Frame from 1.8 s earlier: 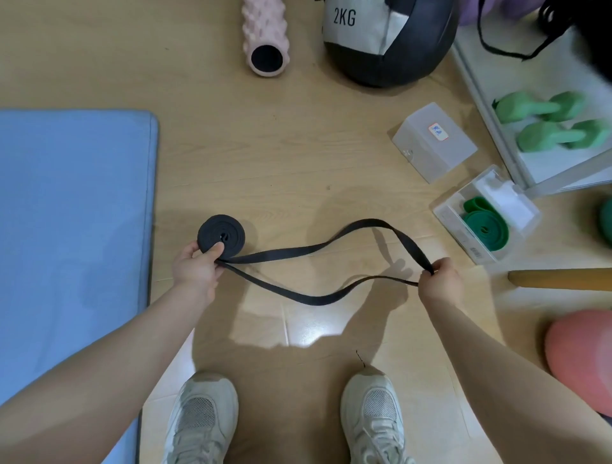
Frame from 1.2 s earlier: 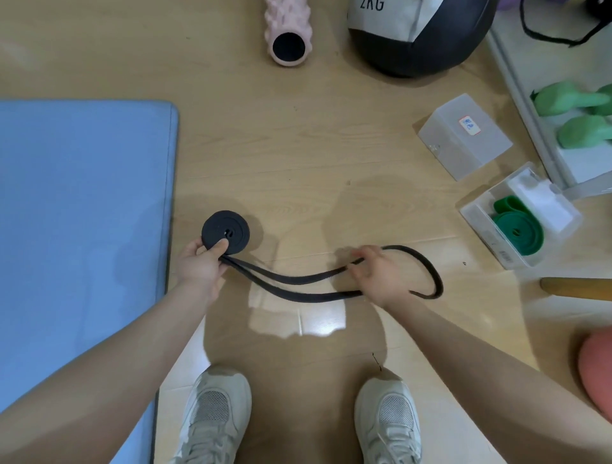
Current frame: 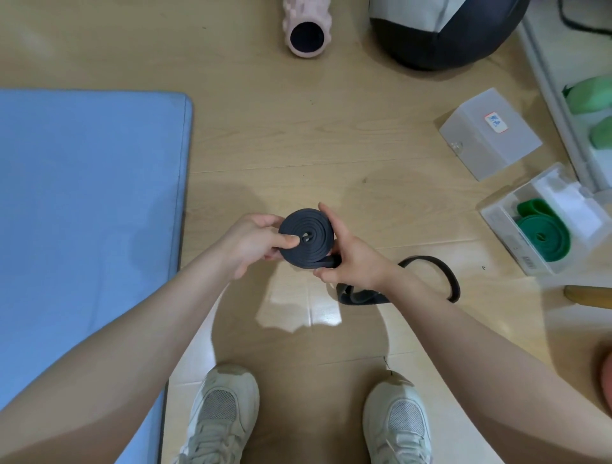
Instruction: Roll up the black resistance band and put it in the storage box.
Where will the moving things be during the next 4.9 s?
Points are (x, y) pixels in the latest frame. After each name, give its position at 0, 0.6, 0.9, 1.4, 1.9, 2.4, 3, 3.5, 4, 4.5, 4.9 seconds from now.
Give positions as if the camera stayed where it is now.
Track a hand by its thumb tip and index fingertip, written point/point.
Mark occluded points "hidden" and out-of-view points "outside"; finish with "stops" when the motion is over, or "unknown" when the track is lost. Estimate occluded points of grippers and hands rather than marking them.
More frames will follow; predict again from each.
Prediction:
black resistance band: (307, 238) (345, 217) (341, 222) (318, 223) (332, 247) (334, 229) (329, 212) (348, 219) (373, 175) (350, 183) (331, 199)
left hand: (300, 240)/(300, 226) (338, 234)/(337, 232) (332, 233)/(331, 233) (308, 229)/(310, 228) (319, 247)/(322, 242) (328, 242)/(326, 239) (322, 225)/(322, 222) (339, 228)/(338, 221) (364, 193)/(363, 187) (344, 199)/(340, 186) (325, 210)/(321, 200)
right hand: (314, 271)/(319, 202) (330, 241)/(348, 210) (322, 252)/(351, 212) (335, 259)/(352, 207) (339, 281)/(335, 219) (323, 263)/(346, 210) (331, 268)/(338, 262) (349, 255)/(370, 181) (356, 209)/(385, 165) (335, 246)/(386, 191) (342, 246)/(343, 244)

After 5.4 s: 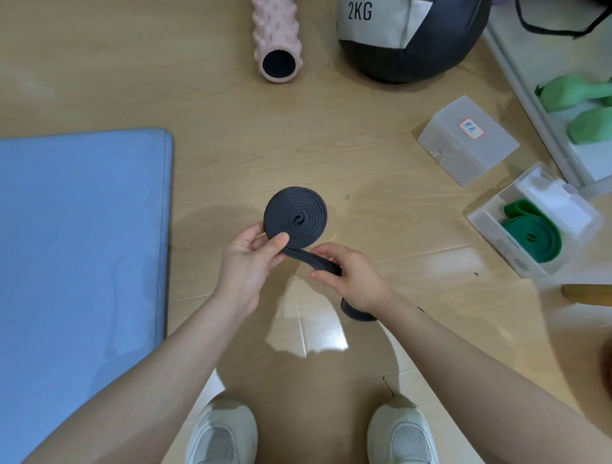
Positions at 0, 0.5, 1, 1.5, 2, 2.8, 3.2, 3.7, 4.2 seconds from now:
black resistance band: (295, 218) (249, 227) (232, 240) (220, 241) (238, 246) (271, 252) (301, 254) (302, 233) (306, 246)
left hand: (285, 235)/(282, 220) (240, 245)/(234, 230) (228, 256)/(222, 246) (220, 258)/(216, 251) (232, 260)/(230, 254) (258, 260)/(257, 248) (287, 254)/(287, 248) (292, 250)/(293, 245) (294, 259)/(294, 256)
right hand: (309, 274)/(307, 259) (336, 274)/(333, 271) (361, 322)/(373, 313) (389, 304)/(386, 300) (256, 299)/(266, 260) (289, 279)/(297, 205) (302, 287)/(317, 227) (305, 282)/(339, 219) (331, 266)/(341, 213)

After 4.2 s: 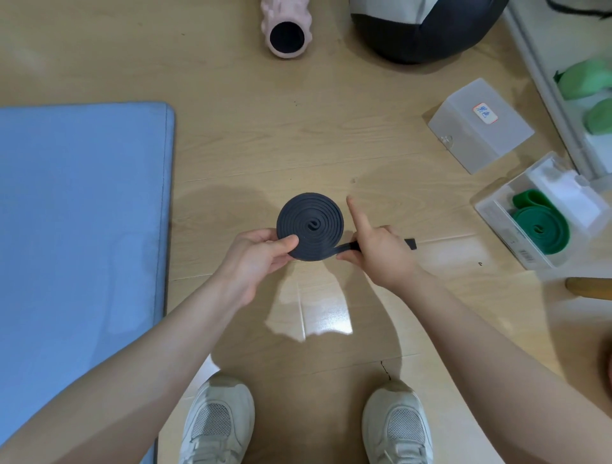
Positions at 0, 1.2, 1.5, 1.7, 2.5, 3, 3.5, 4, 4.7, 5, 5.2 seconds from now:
black resistance band: (310, 227) (297, 221) (299, 223) (314, 230) (310, 228) (295, 212) (310, 266) (313, 231) (298, 233) (311, 250) (311, 261)
left hand: (297, 239)/(298, 237) (290, 239)/(277, 227) (286, 236)/(277, 220) (300, 240)/(292, 222) (304, 244)/(295, 233) (283, 227)/(274, 210) (294, 268)/(297, 247) (314, 251)/(306, 244) (294, 250)/(288, 239) (301, 263)/(300, 248) (298, 271)/(300, 257)
right hand: (335, 249)/(347, 194) (312, 276)/(334, 225) (323, 261)/(322, 236) (332, 261)/(341, 194) (298, 266)/(331, 221) (334, 253)/(333, 255) (330, 302)/(322, 228) (307, 270)/(335, 216) (335, 269)/(333, 265) (335, 282)/(337, 217) (327, 302)/(327, 216)

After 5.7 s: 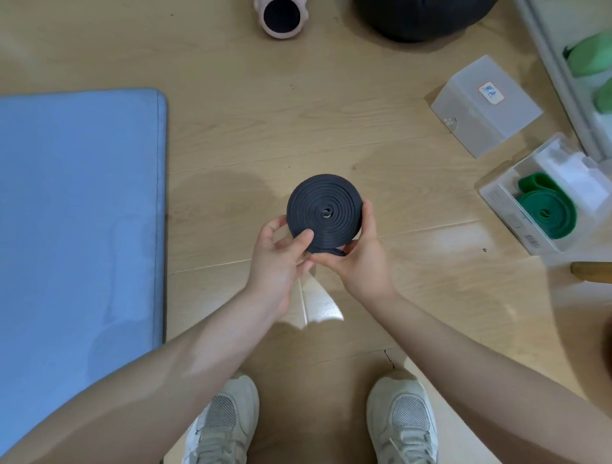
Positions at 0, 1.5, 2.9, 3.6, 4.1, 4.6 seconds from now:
black resistance band: (325, 212) (415, 96) (432, 114) (430, 129) (449, 110) (455, 133)
translucent storage box with label: (486, 105) (486, 105) (486, 125) (475, 137) (471, 116) (467, 123)
left hand: (312, 232)/(296, 216) (401, 109)/(395, 74) (419, 128)/(408, 104) (419, 140)/(403, 123) (430, 113)/(430, 88) (437, 129)/(447, 109)
right hand: (309, 255)/(351, 200) (380, 137)/(450, 66) (471, 143)/(464, 155) (495, 113)/(491, 104) (494, 74)/(502, 49) (490, 96)/(497, 78)

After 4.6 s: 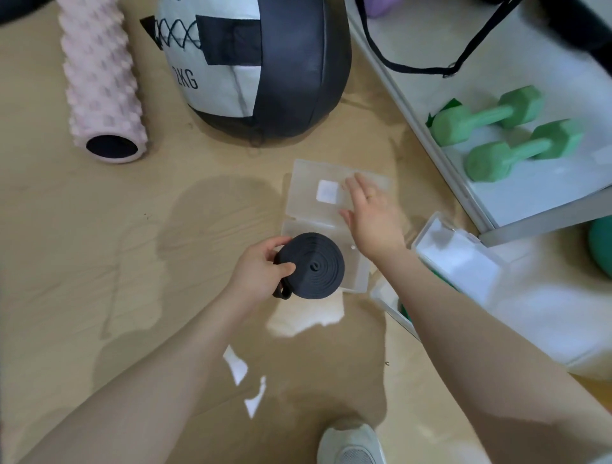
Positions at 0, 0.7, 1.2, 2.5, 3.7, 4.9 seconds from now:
black resistance band: (311, 265) (318, 260) (322, 265) (320, 253) (327, 246) (330, 248)
left hand: (290, 266)/(297, 239) (299, 250)/(313, 224) (309, 246)/(314, 236) (307, 269)/(289, 264) (306, 271)/(311, 263) (287, 181)/(303, 179)
right hand: (345, 208)/(350, 183) (323, 293)/(310, 222) (330, 300)/(324, 230) (316, 275)/(334, 251) (345, 273)/(336, 272) (397, 205)/(385, 208)

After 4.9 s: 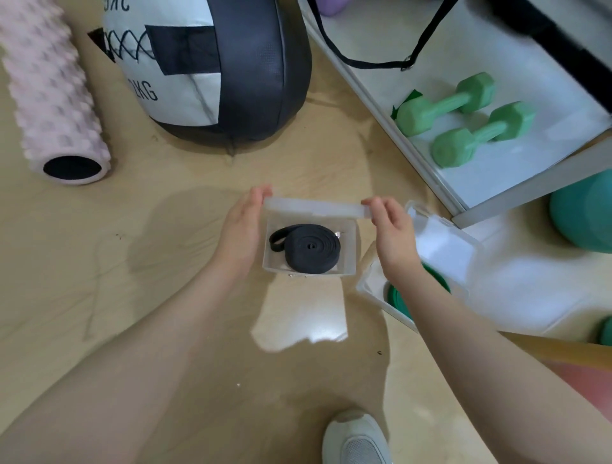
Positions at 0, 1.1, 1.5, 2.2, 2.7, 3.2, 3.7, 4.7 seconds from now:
translucent storage box with label: (311, 239) (307, 237) (306, 234) (307, 236) (308, 234) (308, 231) (319, 217) (319, 217)
left hand: (260, 186)/(276, 182) (297, 265)/(299, 229) (298, 261)/(296, 222) (295, 260)/(297, 231) (293, 261)/(298, 232) (292, 262)/(291, 230) (277, 239)/(263, 227) (386, 274)/(391, 247)
right hand: (370, 198)/(359, 203) (323, 274)/(312, 216) (322, 269)/(316, 220) (331, 279)/(318, 226) (324, 254)/(313, 237) (314, 256)/(302, 234) (347, 253)/(360, 236) (471, 279)/(474, 266)

